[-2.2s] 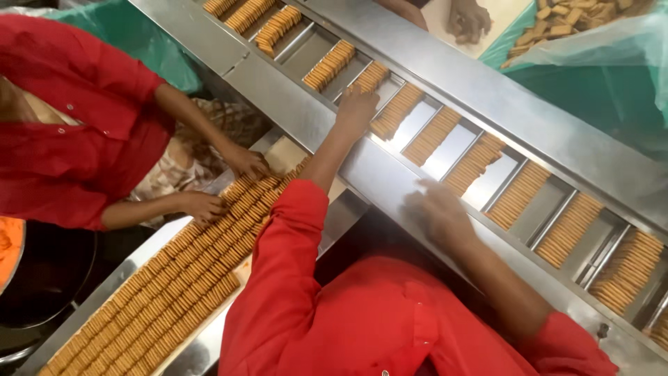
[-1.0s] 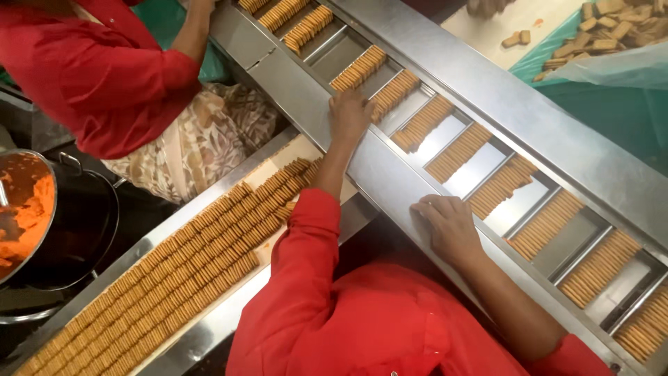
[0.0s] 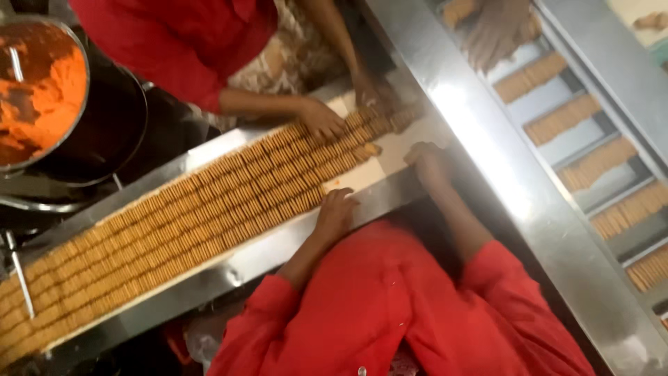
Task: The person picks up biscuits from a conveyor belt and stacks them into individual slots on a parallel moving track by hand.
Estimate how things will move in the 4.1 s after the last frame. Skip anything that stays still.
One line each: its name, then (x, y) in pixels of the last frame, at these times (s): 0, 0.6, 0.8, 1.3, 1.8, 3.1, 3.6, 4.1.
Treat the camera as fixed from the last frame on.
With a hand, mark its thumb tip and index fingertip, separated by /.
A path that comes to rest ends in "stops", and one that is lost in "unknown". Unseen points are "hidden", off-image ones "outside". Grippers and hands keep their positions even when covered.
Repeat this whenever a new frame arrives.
stack of golden biscuits: hidden (382, 153) (382, 156) (376, 158) (486, 150) hidden hidden hidden
stack of golden biscuits: hidden hidden hidden hidden hidden (333, 184) (341, 207) (430, 138)
left hand: (350, 211)/(356, 202) (367, 182)/(357, 163) (361, 180)/(361, 162) (377, 172)/(374, 148) (484, 159)/(493, 131) (326, 206)/(314, 179) (329, 223)/(330, 204) (414, 152)/(422, 121)
right hand: (411, 160)/(413, 147) (413, 144)/(408, 135) (405, 156)/(392, 136) (374, 172)/(375, 148) (490, 162)/(501, 137) (421, 186)/(412, 176) (357, 221)/(349, 194) (450, 143)/(441, 120)

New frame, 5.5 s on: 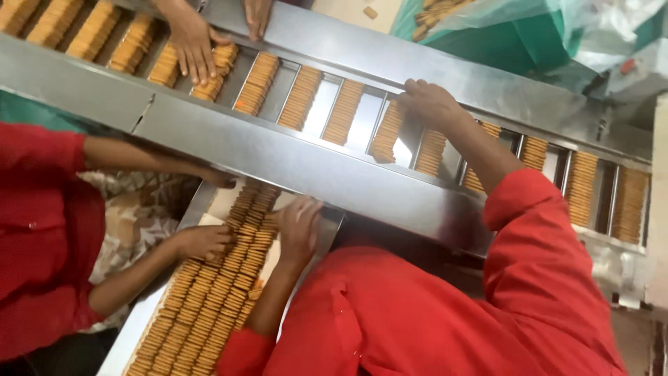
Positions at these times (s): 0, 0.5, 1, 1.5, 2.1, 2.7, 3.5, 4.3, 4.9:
stack of golden biscuits: (388, 131) (423, 145) (457, 169) (507, 153) hidden hidden hidden hidden hidden
stack of golden biscuits: hidden hidden hidden hidden hidden (233, 280) (248, 274) (322, 179) (319, 179)
left hand: (317, 217)/(318, 202) (416, 89)/(417, 105) (460, 207)/(462, 201) (502, 191)/(509, 186) (330, 271)/(338, 264) (225, 316)/(207, 307) (256, 288)/(235, 274) (325, 192)/(315, 162) (322, 193)/(311, 165)
right hand: (410, 110)/(399, 103) (446, 123)/(430, 112) (472, 153)/(468, 139) (550, 185)/(551, 181) (407, 227)/(402, 225) (254, 253)/(246, 248) (260, 279)/(241, 265) (323, 193)/(322, 163) (323, 193)/(319, 162)

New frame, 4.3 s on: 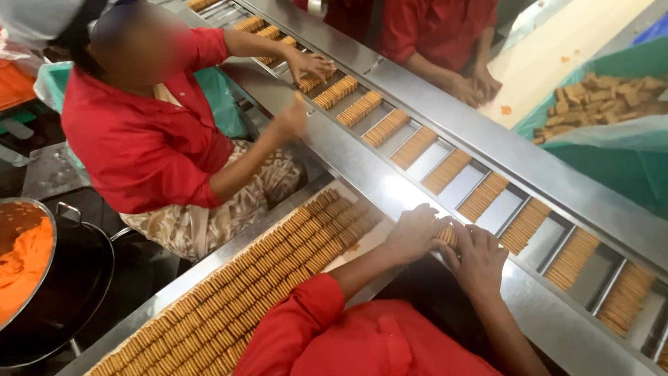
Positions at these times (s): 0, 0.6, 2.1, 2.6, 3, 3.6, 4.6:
stack of golden biscuits: (448, 234) (444, 233) (435, 230) (432, 232) (423, 226) (356, 127) hidden
left hand: (446, 246)/(451, 217) (442, 246)/(445, 218) (433, 243)/(434, 213) (413, 240)/(427, 210) (411, 239)/(422, 210) (340, 147)/(338, 135) (315, 305)/(317, 282)
right hand: (440, 247)/(454, 222) (439, 247)/(451, 220) (432, 245)/(444, 219) (437, 249)/(448, 221) (432, 245)/(438, 215) (376, 126)/(364, 107) (346, 280)/(338, 263)

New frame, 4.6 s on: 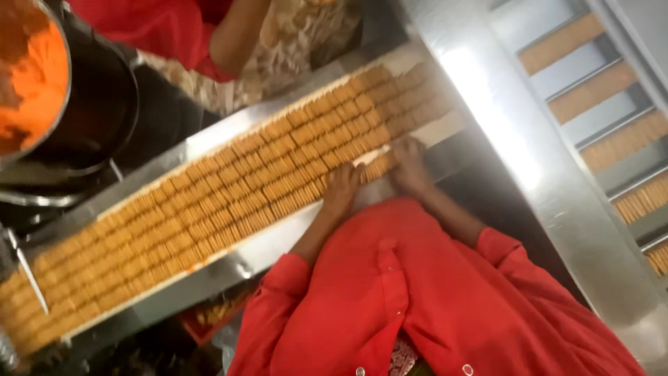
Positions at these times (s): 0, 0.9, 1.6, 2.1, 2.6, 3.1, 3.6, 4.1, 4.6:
stack of golden biscuits: (378, 167) (564, 113) hidden hidden hidden hidden hidden hidden hidden
stack of golden biscuits: hidden hidden (335, 172) (442, 129) (604, 170) hidden hidden hidden hidden
stack of golden biscuits: hidden hidden hidden hidden hidden (376, 138) (373, 149) (377, 146) (577, 138)
left hand: (357, 183)/(361, 162) (504, 123)/(527, 114) (316, 194)/(316, 175) (428, 147)/(431, 115) (525, 176)/(545, 173) (355, 165)/(344, 139) (356, 173)/(344, 151) (368, 167)/(366, 139) (556, 152)/(584, 114)
right hand: (393, 164)/(388, 145) (609, 102)/(617, 75) (358, 170)/(343, 155) (455, 148)/(463, 120) (651, 151)/(655, 134) (409, 156)/(404, 125) (407, 146)/(397, 125) (390, 157)/(383, 132) (573, 162)/(613, 136)

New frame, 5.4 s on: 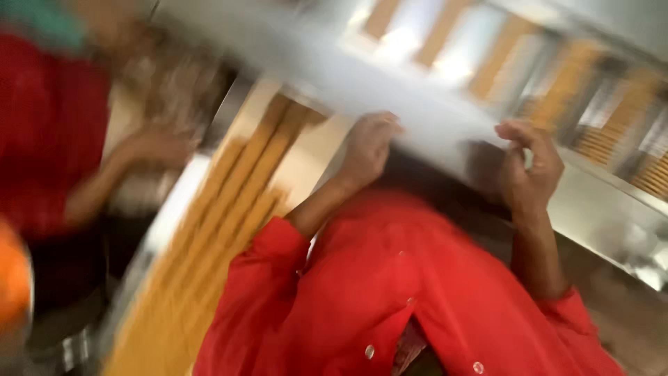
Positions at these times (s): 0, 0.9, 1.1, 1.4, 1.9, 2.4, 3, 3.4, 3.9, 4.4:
stack of golden biscuits: hidden (296, 194) (324, 134) (504, 19) hidden hidden hidden hidden hidden hidden
stack of golden biscuits: hidden hidden hidden hidden (288, 144) (302, 167) outside (487, 32) hidden hidden
stack of golden biscuits: hidden hidden hidden hidden hidden hidden hidden hidden (281, 224) (289, 190)
left hand: (382, 141)/(396, 130) (304, 204)/(283, 187) (333, 150)/(312, 123) (456, 59)/(474, 25) (347, 158)/(339, 138) (307, 189)/(289, 169) (412, 29)/outside (389, 132)/(398, 116) (273, 246)/(274, 240) (291, 203)/(274, 192)
right hand: (517, 142)/(508, 129) (311, 197)/(292, 183) (342, 139)/(326, 116) (524, 9)/outside (406, 94)/(400, 95) (311, 152)/(305, 139) outside outside (298, 208)/(279, 203) (304, 189)/(287, 175)

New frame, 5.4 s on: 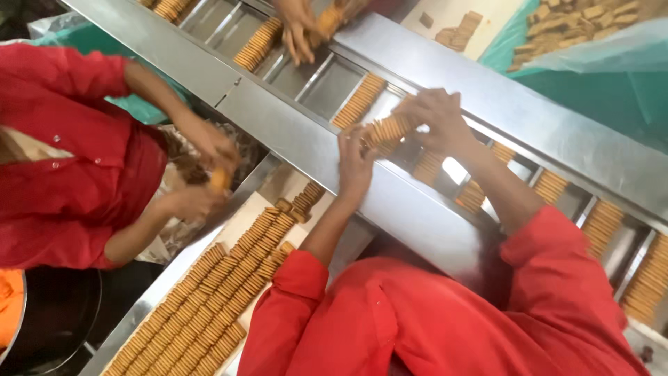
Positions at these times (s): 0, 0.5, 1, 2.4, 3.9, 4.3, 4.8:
stack of golden biscuits: (387, 129) (351, 130) hidden hidden hidden hidden hidden
stack of golden biscuits: hidden hidden (298, 245) (312, 227) hidden hidden hidden
stack of golden biscuits: hidden hidden hidden hidden (279, 298) (271, 291) (280, 245)
left hand: (375, 153)/(369, 129) (327, 216)/(328, 202) (282, 271)/(269, 260) (318, 239)/(299, 221) (272, 336)/(257, 315) (276, 315)/(255, 298) (285, 259)/(265, 246)
right hand: (409, 139)/(399, 114) (372, 96)/(361, 89) (321, 222)/(306, 223) (322, 231)/(304, 214) (305, 278)/(287, 276) (294, 288)/(272, 278) (297, 240)/(285, 237)

